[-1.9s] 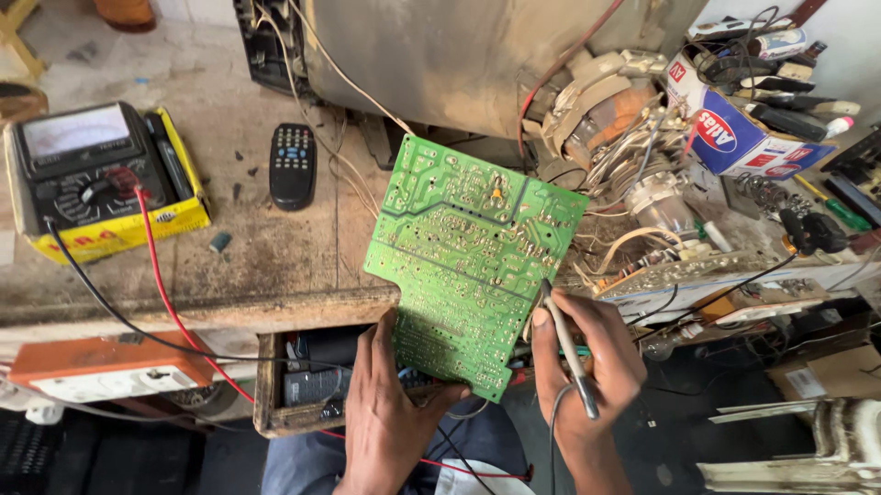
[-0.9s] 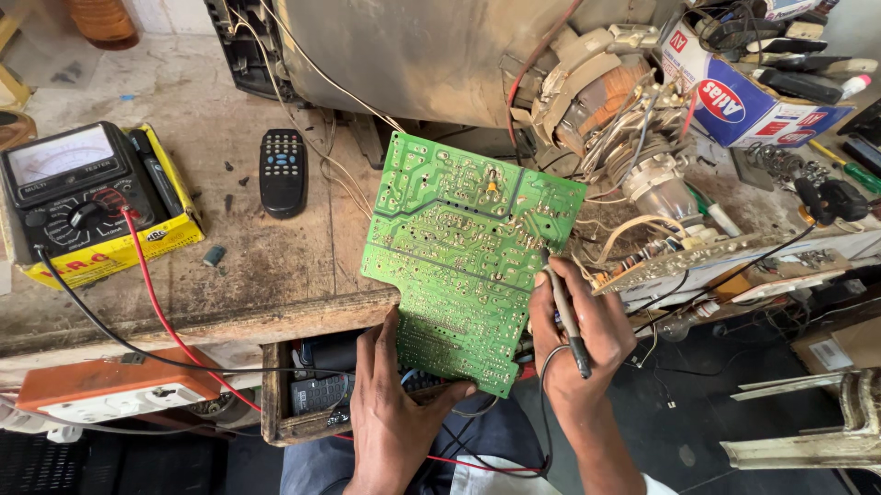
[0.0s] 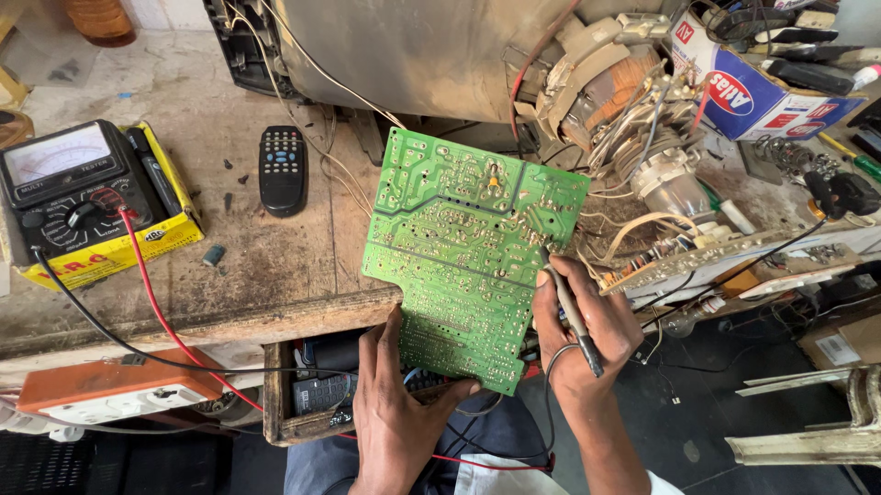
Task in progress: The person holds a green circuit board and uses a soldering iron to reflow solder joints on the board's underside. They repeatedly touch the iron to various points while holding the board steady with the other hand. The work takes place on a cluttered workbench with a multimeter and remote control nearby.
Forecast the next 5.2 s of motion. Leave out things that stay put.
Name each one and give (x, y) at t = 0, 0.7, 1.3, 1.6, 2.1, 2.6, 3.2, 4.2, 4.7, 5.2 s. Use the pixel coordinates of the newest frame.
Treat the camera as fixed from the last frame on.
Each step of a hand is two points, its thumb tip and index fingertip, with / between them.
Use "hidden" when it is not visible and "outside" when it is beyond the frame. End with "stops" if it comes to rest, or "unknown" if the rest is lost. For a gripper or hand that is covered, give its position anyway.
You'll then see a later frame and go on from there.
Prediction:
soldering iron: (573, 313) (575, 322) (581, 319) (584, 319) (583, 329) (576, 329) (583, 309) (567, 311) stops

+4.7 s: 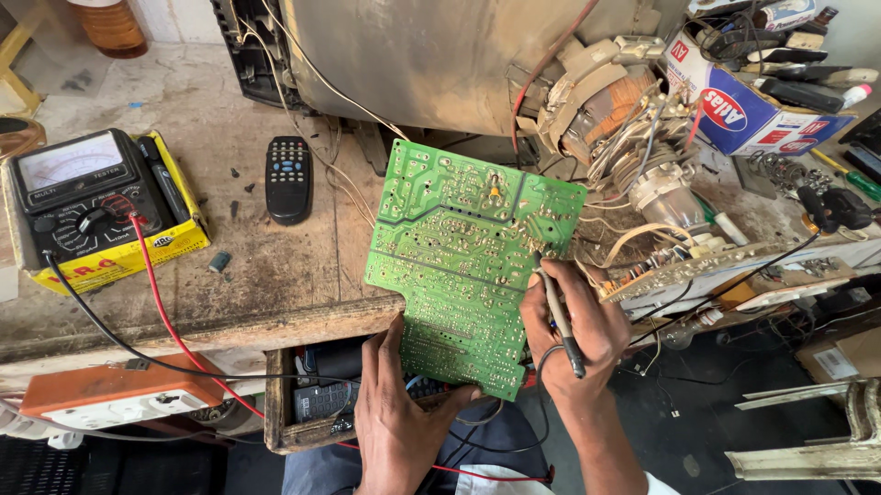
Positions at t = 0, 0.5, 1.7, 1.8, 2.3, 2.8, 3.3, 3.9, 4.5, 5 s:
soldering iron: (559, 315) (565, 312) (563, 317) (565, 317) (560, 316) (565, 303) (559, 302) (561, 300) (560, 301) (581, 332)
right hand: (540, 283)/(552, 261) (545, 277)/(557, 257) (535, 281)/(548, 259) (535, 280)/(547, 261) (535, 279)/(546, 256) (543, 268)/(559, 248) (528, 272)/(542, 249) (534, 269)/(546, 245) (534, 268)/(544, 247) (550, 293)/(568, 272)

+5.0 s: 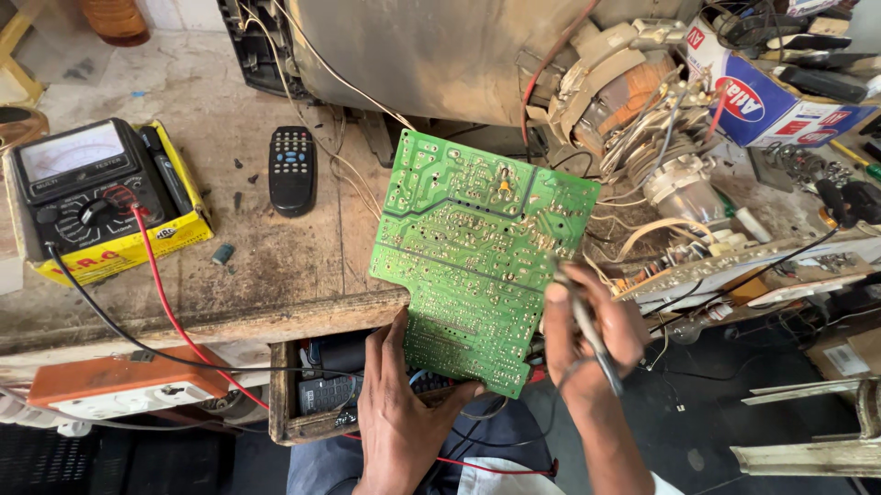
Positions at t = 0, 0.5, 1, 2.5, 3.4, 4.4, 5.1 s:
green circuit board: (479, 257) (491, 257) (486, 268) (506, 318) (464, 307) (393, 252) (366, 218)
soldering iron: (588, 327) (581, 423) (535, 424) outside outside (381, 434) (363, 396)
left hand: (484, 387)/(398, 309) (473, 360)/(411, 286) (550, 237)/(598, 190) (614, 158)/(594, 135) (536, 120)/(531, 105) (452, 34)/(458, 25) (390, 9)/(402, 10)
right hand: (557, 287)/(575, 266) (554, 391)/(538, 368) (512, 413)/(507, 362) outside/(493, 450) outside/(445, 462) (360, 438)/(355, 388) (357, 400)/(340, 358)

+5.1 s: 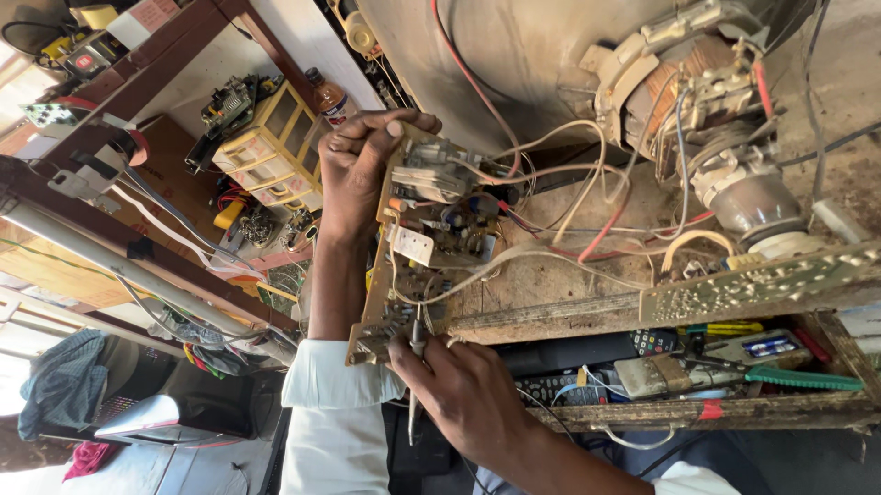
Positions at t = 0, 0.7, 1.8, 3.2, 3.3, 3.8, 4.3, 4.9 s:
green circuit board: (402, 250) (477, 288) (549, 292) (528, 290) stops
soldering iron: (414, 374) (526, 424) (620, 445) (620, 340) (607, 340) stops
left hand: (395, 125)/(414, 117) (492, 153)/(497, 141) (518, 403)/(481, 343) (546, 433)/(473, 340) stops
right hand: (414, 377)/(395, 344) (498, 406)/(491, 386) (611, 430)/(603, 411) (579, 309)/(584, 292) (576, 304)/(584, 283) (572, 306)/(576, 289) (579, 305)/(582, 285) (581, 300)/(585, 283)

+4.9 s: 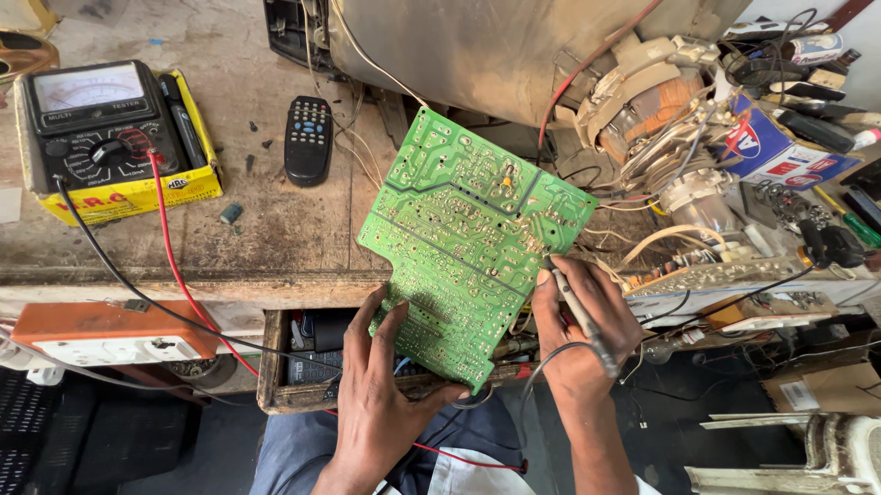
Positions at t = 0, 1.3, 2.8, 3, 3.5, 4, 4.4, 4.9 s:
soldering iron: (581, 315) (582, 318) (568, 300) (569, 298) (566, 301) (570, 300) (589, 312) (570, 314)
right hand: (550, 272)/(561, 257) (549, 272)/(562, 254) (535, 264)/(550, 241) (540, 261)/(556, 237) (532, 266)/(544, 243) (537, 265)/(549, 244) (553, 269)/(564, 254) (539, 270)/(554, 253)

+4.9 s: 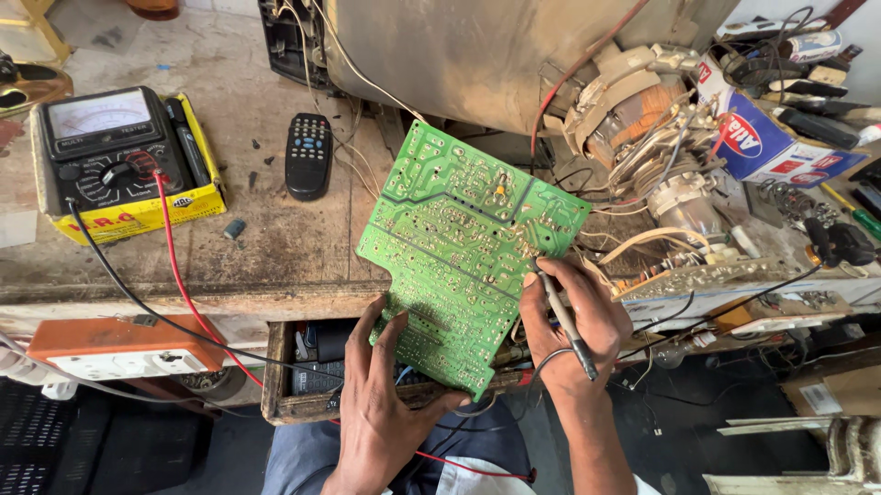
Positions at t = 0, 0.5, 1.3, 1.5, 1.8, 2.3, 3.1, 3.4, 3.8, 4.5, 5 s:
green circuit board: (468, 258) (468, 258) (467, 256) (466, 254) (468, 255) (468, 256) (467, 254) (468, 256) (465, 235) (449, 237) (463, 237)
soldering iron: (564, 319) (575, 303) (563, 291) (558, 288) (563, 294) (563, 295) (573, 303) (572, 302) (576, 349) (521, 337) (497, 352)
left hand: (466, 402)/(398, 313) (466, 402)/(396, 312) (465, 399)/(395, 312) (464, 400)/(395, 311) (465, 399)/(396, 311) (465, 400)/(396, 311) (465, 400)/(397, 312) (465, 400)/(396, 314) (464, 391)/(402, 307) (435, 378)/(387, 307) (342, 404)/(360, 367)
right hand: (533, 275)/(546, 258) (543, 263)/(555, 246) (528, 255)/(536, 239) (531, 254)/(541, 235) (530, 258)/(537, 241) (533, 258)/(546, 240) (541, 256)/(553, 240) (542, 251)/(553, 236) (549, 313)/(562, 299) (584, 356)/(564, 330) (524, 347)/(524, 335)

